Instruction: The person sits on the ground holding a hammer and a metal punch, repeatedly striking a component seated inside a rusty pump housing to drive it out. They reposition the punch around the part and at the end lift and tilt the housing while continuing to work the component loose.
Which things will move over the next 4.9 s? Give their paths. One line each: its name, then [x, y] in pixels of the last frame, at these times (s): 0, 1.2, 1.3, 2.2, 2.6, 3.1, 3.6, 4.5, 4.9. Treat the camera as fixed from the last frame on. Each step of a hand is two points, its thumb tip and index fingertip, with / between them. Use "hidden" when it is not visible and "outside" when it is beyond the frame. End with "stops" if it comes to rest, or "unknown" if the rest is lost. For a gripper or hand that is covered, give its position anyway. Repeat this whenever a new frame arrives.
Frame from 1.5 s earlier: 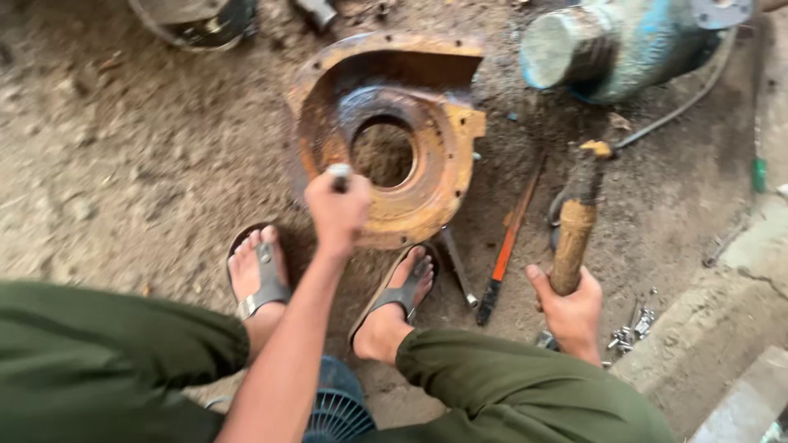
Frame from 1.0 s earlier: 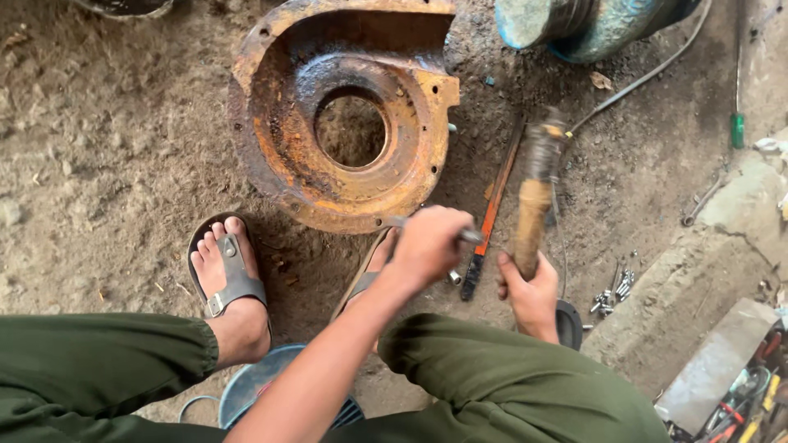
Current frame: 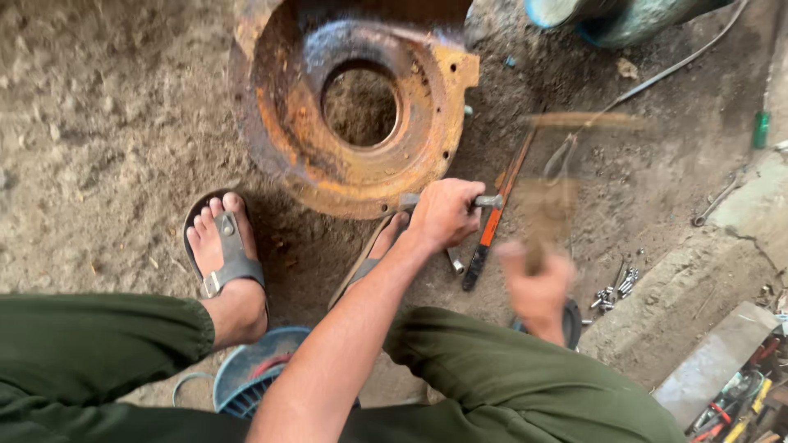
wooden-handled hammer: [550, 197] [488, 181] [580, 168] [513, 180] [536, 185] [632, 172] [489, 183] [540, 192] [602, 186]
flat-tipped steel punch: [452, 201] [419, 201] [424, 206] [427, 203] [429, 209] [434, 204] [423, 206] [415, 228] [407, 216]
left hand: [474, 205]/[469, 203] [450, 211]/[449, 205] [452, 214]/[450, 209] [457, 212]/[450, 208] [457, 219]/[455, 217] [458, 209]/[456, 213] [447, 213]/[448, 208] [435, 238]/[433, 234] [428, 220]/[426, 222]
right hand: [510, 247]/[525, 246] [490, 249]/[505, 233] [527, 236]/[541, 237] [490, 253]/[503, 245] [506, 256]/[519, 252] [539, 233]/[550, 236] [481, 255]/[497, 235] [488, 261]/[501, 259] [509, 246]/[522, 243]

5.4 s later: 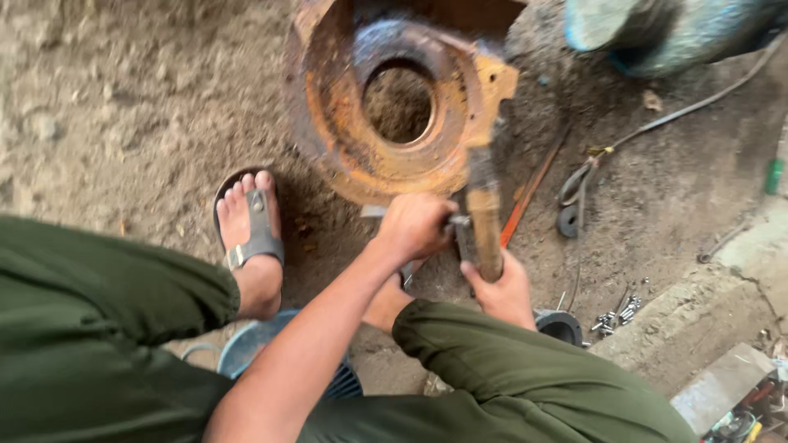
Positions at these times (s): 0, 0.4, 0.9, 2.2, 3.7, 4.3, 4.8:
wooden-handled hammer: [483, 201] [568, 218] [610, 212] hidden hidden hidden [512, 224]
flat-tipped steel punch: [412, 215] [460, 238] [473, 239] [509, 229] [514, 167] [545, 160] [489, 181]
left hand: [449, 237]/[449, 230] [481, 256]/[481, 246] [480, 256]/[479, 245] [531, 244]/[543, 215] [350, 64]/[349, 1] [389, 56]/[386, 3] [398, 29]/outside
right hand: [474, 270]/[486, 262] [521, 278]/[531, 280] [547, 266]/[557, 273] [558, 202]/[556, 205] [572, 116]/[542, 154] [582, 125]/[547, 155] [560, 129]/[542, 150]

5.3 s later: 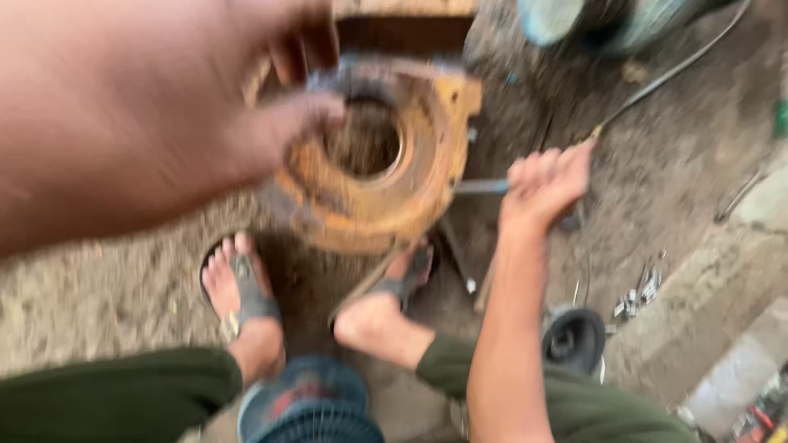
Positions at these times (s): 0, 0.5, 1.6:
flat-tipped steel punch: [515, 185] [476, 203] [473, 201]
right hand: [570, 156]/[539, 184] [546, 156]/[528, 187] [525, 145]/[507, 151]

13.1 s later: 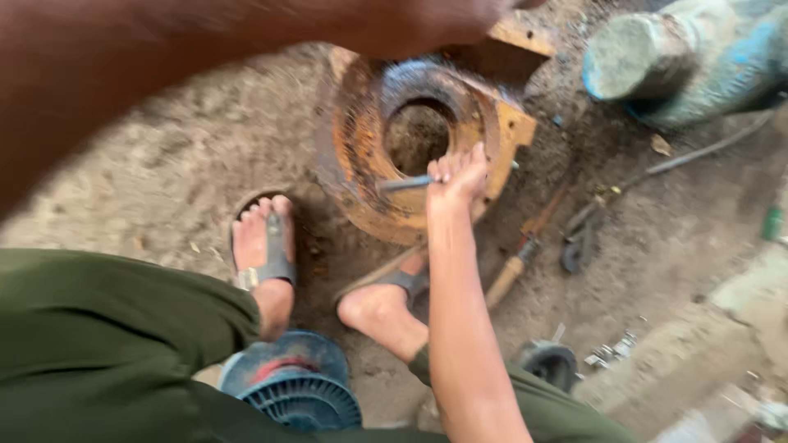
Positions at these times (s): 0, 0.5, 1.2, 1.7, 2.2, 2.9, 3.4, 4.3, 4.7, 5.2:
flat-tipped steel punch: [428, 181] [446, 179] [452, 181] [448, 192] [424, 199] [379, 171] [380, 160] [395, 173] [534, 159] [545, 191]
left hand: [497, 33]/[477, 25] [517, 21]/[488, 22] [556, 31]/outside [572, 36]/outside [537, 36]/outside [540, 11]/outside [542, 3]/outside outside outside outside
right hand: [488, 144]/[470, 167] [497, 152]/[477, 170] [511, 153]/[491, 169] [509, 165]/[484, 188] [495, 154]/[468, 186] [464, 113]/[434, 154] [434, 107]/[415, 153] [442, 122]/[422, 167] [540, 99]/[533, 125] [534, 167]/[541, 179]

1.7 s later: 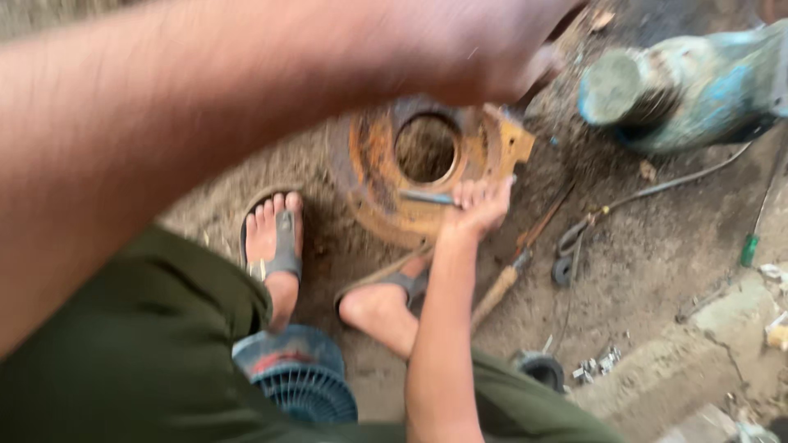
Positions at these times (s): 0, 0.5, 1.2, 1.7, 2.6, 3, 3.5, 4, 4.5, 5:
flat-tipped steel punch: [451, 199] [430, 202] [392, 173] [395, 163] [408, 175] [532, 173] [539, 206] [515, 207] [503, 235] [503, 235]
left hand: [572, 64]/[569, 16] [542, 61]/[542, 31] [546, 41]/[546, 18] [548, 34]/[546, 14] [534, 21]/outside [385, 14]/outside outside unknown
right hand: [507, 178]/[484, 198] [496, 166]/[470, 194] [470, 126]/[441, 162] [445, 119]/[424, 160] [451, 132]/[431, 173] [538, 119]/[532, 142] [529, 183]/[535, 195] [506, 216]/[511, 206] [513, 225]/[521, 226] [524, 127]/[545, 110]

